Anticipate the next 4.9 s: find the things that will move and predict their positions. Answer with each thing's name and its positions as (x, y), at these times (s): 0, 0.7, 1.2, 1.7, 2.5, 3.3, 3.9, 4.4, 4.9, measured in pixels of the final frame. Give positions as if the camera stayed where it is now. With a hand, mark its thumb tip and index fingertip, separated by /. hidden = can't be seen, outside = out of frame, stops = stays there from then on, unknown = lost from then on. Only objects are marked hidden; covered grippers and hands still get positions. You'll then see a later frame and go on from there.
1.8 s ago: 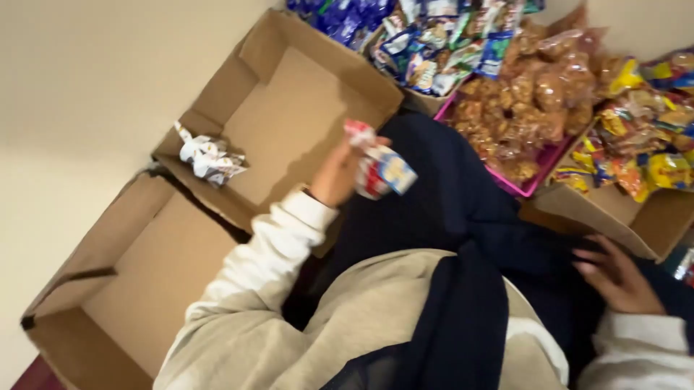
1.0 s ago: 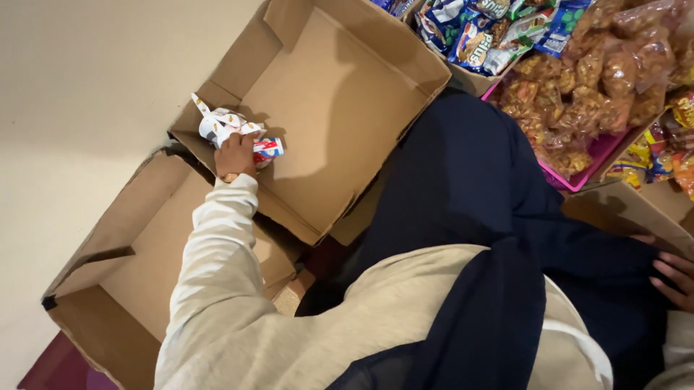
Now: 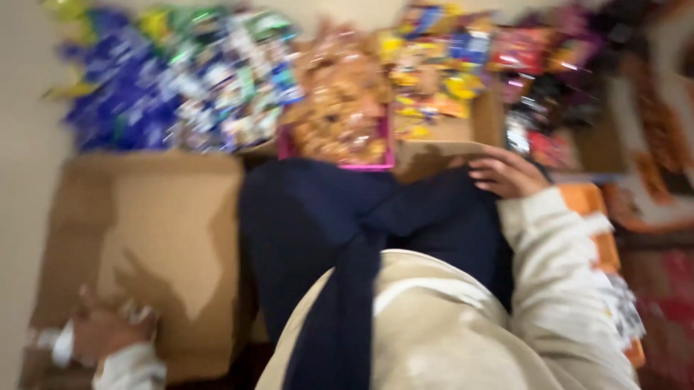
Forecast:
red and white gift bag with blue tag: (137, 320) hidden hidden hidden hidden (154, 332) stops
white penguin gift bag with long ears: hidden (625, 263) (602, 269) (601, 265) (547, 173) (424, 187) (408, 214) (405, 209) (404, 209)
left hand: (106, 304)/(81, 295) (235, 194)/(221, 208) (226, 171)/(212, 191) (228, 171)/(211, 191) (360, 179)/(360, 142) (377, 183)/(360, 145) (420, 226)/(424, 168) (387, 191)/(413, 179) (399, 191)/(408, 172)
right hand: (499, 165)/(486, 149) (673, 208)/(672, 196) (565, 269)/(589, 263) (576, 274)/(576, 262) (543, 156)/(543, 161) (426, 187)/(436, 197) (399, 226)/(423, 222) (405, 210)/(419, 204) (416, 196)/(416, 194)

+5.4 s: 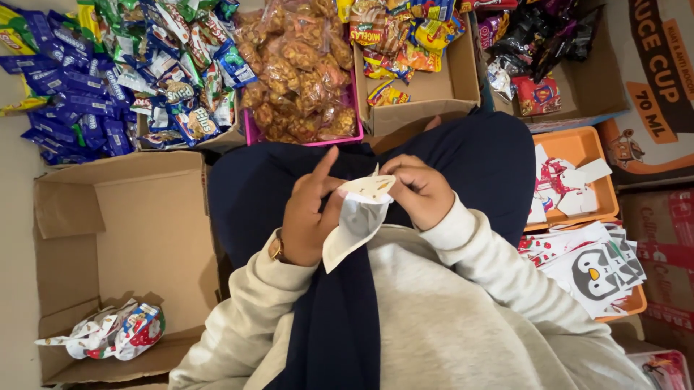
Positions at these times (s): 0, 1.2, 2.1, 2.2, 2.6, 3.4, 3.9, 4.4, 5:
white penguin gift bag with long ears: (361, 209) (356, 191) (351, 193) (348, 193) (345, 190) (308, 185) (304, 187) (293, 196) (310, 223)
clear packet of brown snacks: hidden hidden hidden hidden hidden (305, 127) (316, 143) (330, 113) (315, 218)
left hand: (341, 194)/(337, 152) (326, 194)/(339, 190) (338, 194)/(344, 171) (337, 195)/(342, 172) (329, 192)/(337, 177) (287, 181)/(294, 165) (287, 184)/(289, 193) (281, 182)/(292, 179) (279, 223)/(292, 198)
right hand: (385, 184)/(391, 199) (380, 188)/(370, 175) (369, 187)/(367, 188) (368, 185)/(370, 181) (367, 180)/(358, 178) (334, 131)/(321, 126) (319, 149)/(321, 137) (339, 123)/(335, 104) (327, 221)/(313, 207)

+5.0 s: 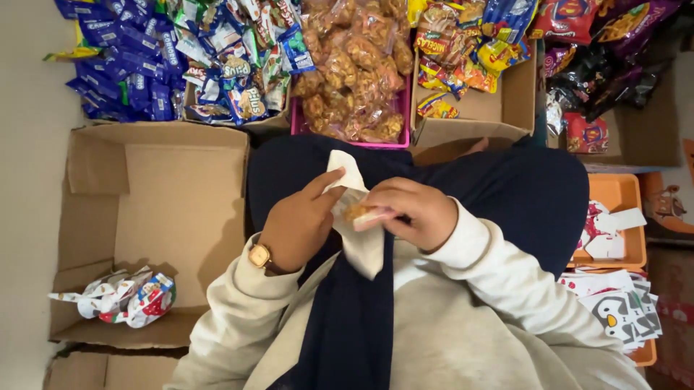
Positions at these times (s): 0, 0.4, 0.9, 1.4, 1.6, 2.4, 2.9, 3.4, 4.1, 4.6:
white penguin gift bag with long ears: (356, 217) (338, 224) (346, 223) (346, 228) (342, 219) (331, 181) (327, 176) (329, 186) (326, 209) (329, 218)
clear packet of brown snacks: (367, 213) (346, 222) (346, 223) (342, 218) (339, 214) (327, 181) (324, 178) hidden hidden hidden
blue Pilus snack packet: (246, 101) (246, 101) (246, 101) (246, 101) (246, 101) (246, 101) (244, 89) (292, 176) (327, 202) hidden
left hand: (326, 212)/(343, 189) (327, 221)/(347, 200) (327, 221)/(346, 204) (324, 218)/(341, 199) (317, 210)/(333, 192) (257, 121)/(241, 110) (256, 102)/(234, 84) (295, 200)/(288, 177) (333, 210)/(327, 194) (319, 202)/(328, 169)
right hand: (377, 219)/(367, 202) (366, 240)/(350, 208) (358, 222)/(359, 220) (357, 223)/(347, 222) (355, 222)/(343, 219) (353, 192)/(337, 187) (348, 191)/(335, 184) (347, 203)/(335, 196) (346, 225)/(337, 224) (344, 232)/(335, 230)

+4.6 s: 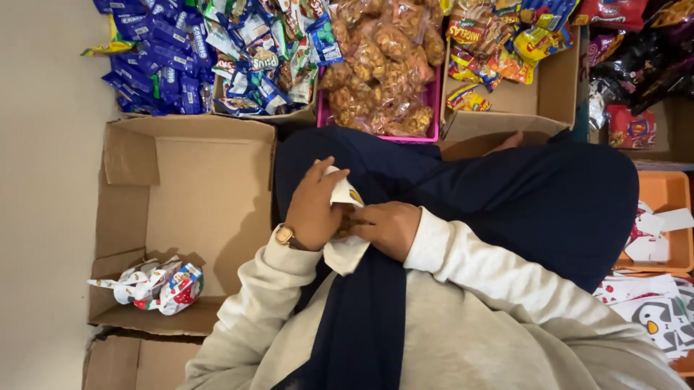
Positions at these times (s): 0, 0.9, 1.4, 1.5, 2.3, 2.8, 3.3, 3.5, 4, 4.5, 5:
white penguin gift bag with long ears: (345, 220) (345, 221) (335, 203) (337, 201) (333, 173) (333, 179) (326, 196) (325, 210) (342, 232) (342, 236) (347, 234)
clear packet of brown snacks: hidden hidden (338, 203) (339, 201) (332, 170) (331, 173) (326, 192) (325, 207) hidden hidden hidden
blue Pilus snack packet: hidden hidden (315, 196) (315, 192) (309, 150) (309, 154) (301, 177) (300, 199) hidden hidden hidden
dark blue Goriorio cookie packet: hidden hidden hidden hidden (208, 103) (204, 112) (198, 114) (278, 195) (326, 228) (331, 239) (330, 232)
left hand: (336, 203)/(346, 171) (333, 205)/(350, 182) (317, 185)/(314, 142) (295, 167)/(285, 129) (228, 116)/(214, 112) (214, 108)/(204, 99) (187, 121)/(176, 105) (259, 198)/(253, 180) (300, 240)/(320, 243) (316, 225)/(330, 231) (328, 223)/(342, 214)
right hand: (359, 235)/(351, 233) (360, 228)/(356, 227) (358, 217)/(346, 214) (360, 210)/(347, 208) (356, 180)/(341, 180) (357, 186)/(341, 185) (348, 203)/(333, 203) (346, 216)/(334, 217) (355, 235)/(348, 236) (351, 233)/(352, 236) (342, 229)/(348, 230)

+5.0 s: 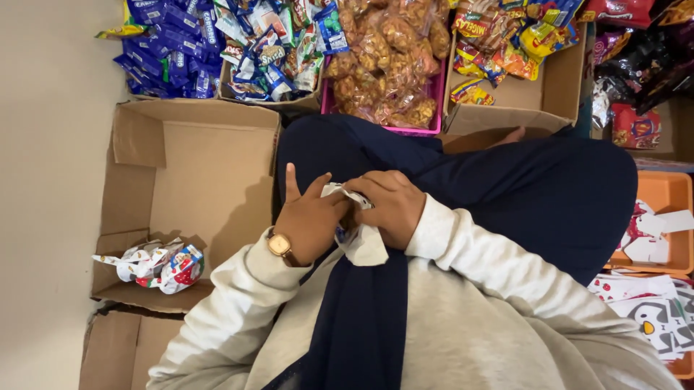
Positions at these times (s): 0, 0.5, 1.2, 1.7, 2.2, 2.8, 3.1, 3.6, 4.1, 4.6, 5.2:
white penguin gift bag with long ears: (354, 223) (345, 223) (344, 212) (342, 206) (341, 207) (358, 237) (355, 218) (361, 214) (352, 203) (355, 198) (363, 201)
dark blue Goriorio cookie packet: (337, 220) (336, 213) (340, 207) (335, 203) (340, 204) hidden hidden hidden (350, 201) (354, 195) (358, 188)
left hand: (334, 212)/(348, 204) (304, 190)/(313, 186) (327, 186)/(336, 177) (307, 197)/(309, 169) (327, 218)/(348, 176) (348, 214)/(353, 193) (341, 203)/(344, 201) (342, 200)/(344, 197) (329, 191)/(325, 187) (328, 185)/(329, 183) (328, 187)/(338, 184)
right hand: (349, 218)/(354, 219) (359, 214)/(352, 218) (357, 222)/(351, 221) (364, 216)/(355, 218) (360, 245)/(347, 232) (334, 220)/(313, 199) (361, 175)/(352, 170) (363, 174)/(351, 181) (397, 182)/(386, 146) (372, 183)/(376, 177) (385, 175)/(389, 173)

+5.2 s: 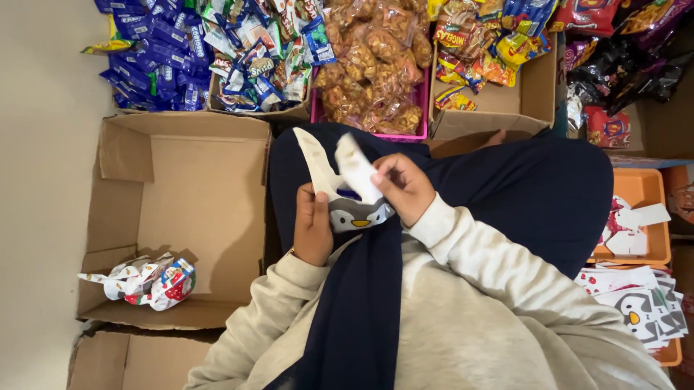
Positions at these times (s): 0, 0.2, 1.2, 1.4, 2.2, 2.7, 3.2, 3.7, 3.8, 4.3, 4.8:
white penguin gift bag with long ears: (355, 207) (367, 208) (372, 208) (372, 210) (382, 207) (384, 214) (396, 204) (396, 221) (393, 215) (404, 204) (410, 206)
left hand: (319, 194)/(329, 191) (325, 200)/(327, 187) (326, 186)/(349, 168) (326, 188)/(352, 174) (334, 188)/(328, 148) (278, 138)/(282, 124) (384, 193)/(379, 178) (381, 202)/(384, 196) (376, 196)/(379, 190) (384, 183)/(388, 176) (392, 183)/(396, 180)
right hand: (374, 181)/(378, 178) (399, 160)/(399, 162) (405, 153)/(398, 151) (408, 151)/(422, 118) (397, 184)/(398, 184) (392, 192)/(399, 198) (419, 174)/(423, 161) outside outside (598, 218)/(593, 214) (543, 214)/(543, 217)

